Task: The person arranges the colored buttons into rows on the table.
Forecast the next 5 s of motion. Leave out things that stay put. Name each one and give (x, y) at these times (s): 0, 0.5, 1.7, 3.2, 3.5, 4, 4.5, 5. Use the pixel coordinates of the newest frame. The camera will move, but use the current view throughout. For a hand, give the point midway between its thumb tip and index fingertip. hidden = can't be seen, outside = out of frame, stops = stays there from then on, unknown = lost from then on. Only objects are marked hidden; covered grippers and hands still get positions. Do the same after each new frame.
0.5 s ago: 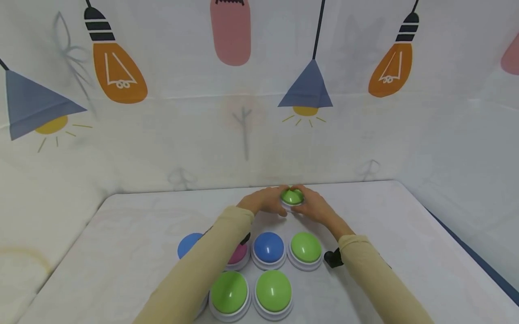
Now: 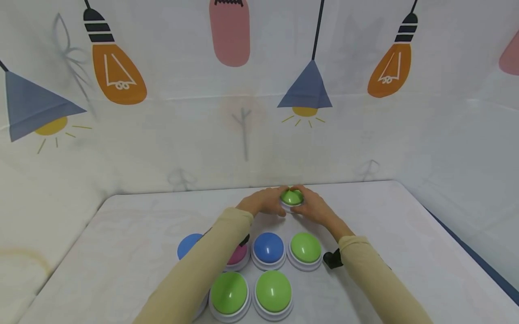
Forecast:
green push button: (292, 199) (291, 197) (292, 184) (308, 231) (312, 245) (317, 270) (320, 287) (318, 295)
left hand: (289, 202) (287, 201) (287, 187) (299, 237) (300, 254) (305, 285) (309, 307) (308, 319)
right hand: (293, 201) (292, 200) (294, 185) (313, 233) (317, 250) (320, 277) (323, 297) (317, 305)

